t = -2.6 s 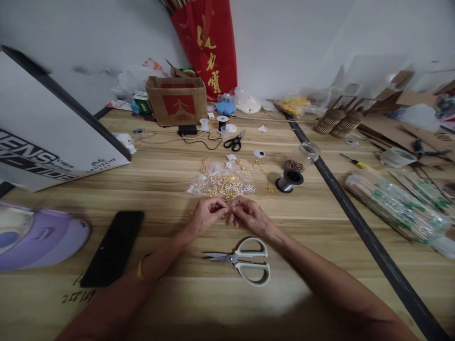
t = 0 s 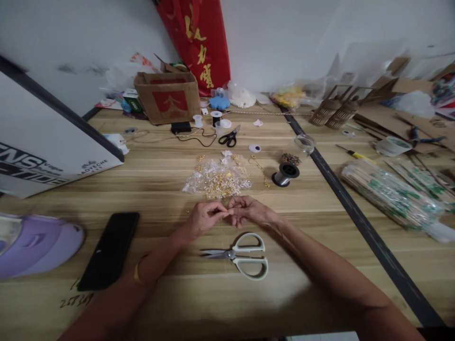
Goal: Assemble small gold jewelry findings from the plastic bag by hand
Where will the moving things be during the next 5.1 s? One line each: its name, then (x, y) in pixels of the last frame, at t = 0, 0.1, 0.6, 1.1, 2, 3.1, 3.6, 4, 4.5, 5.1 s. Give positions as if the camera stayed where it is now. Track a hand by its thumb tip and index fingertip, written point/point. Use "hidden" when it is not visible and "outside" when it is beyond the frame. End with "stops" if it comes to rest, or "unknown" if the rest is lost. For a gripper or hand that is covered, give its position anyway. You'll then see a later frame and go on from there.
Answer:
small gold jewelry finding: (228, 211) (228, 210) (224, 206) stops
left hand: (228, 214)/(226, 216) (227, 213)/(226, 215) (226, 209)/(222, 211) (226, 209)/(222, 211) (226, 206)/(223, 209) (226, 203)/(223, 205) (225, 202)/(222, 205) (226, 203)/(222, 206) (226, 202)/(223, 205) (227, 207)/(224, 208)

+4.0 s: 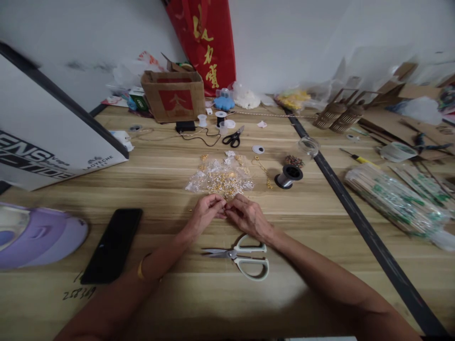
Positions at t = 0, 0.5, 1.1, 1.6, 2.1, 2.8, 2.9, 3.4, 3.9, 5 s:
right hand: (229, 212)/(226, 212) (231, 208)/(230, 211) (232, 206)/(231, 209) (232, 207)/(231, 210) (230, 204)/(231, 204) (231, 202)/(230, 201) (231, 202)/(230, 199) (230, 205)/(230, 204) (233, 209)/(227, 206) (230, 207)/(229, 210)

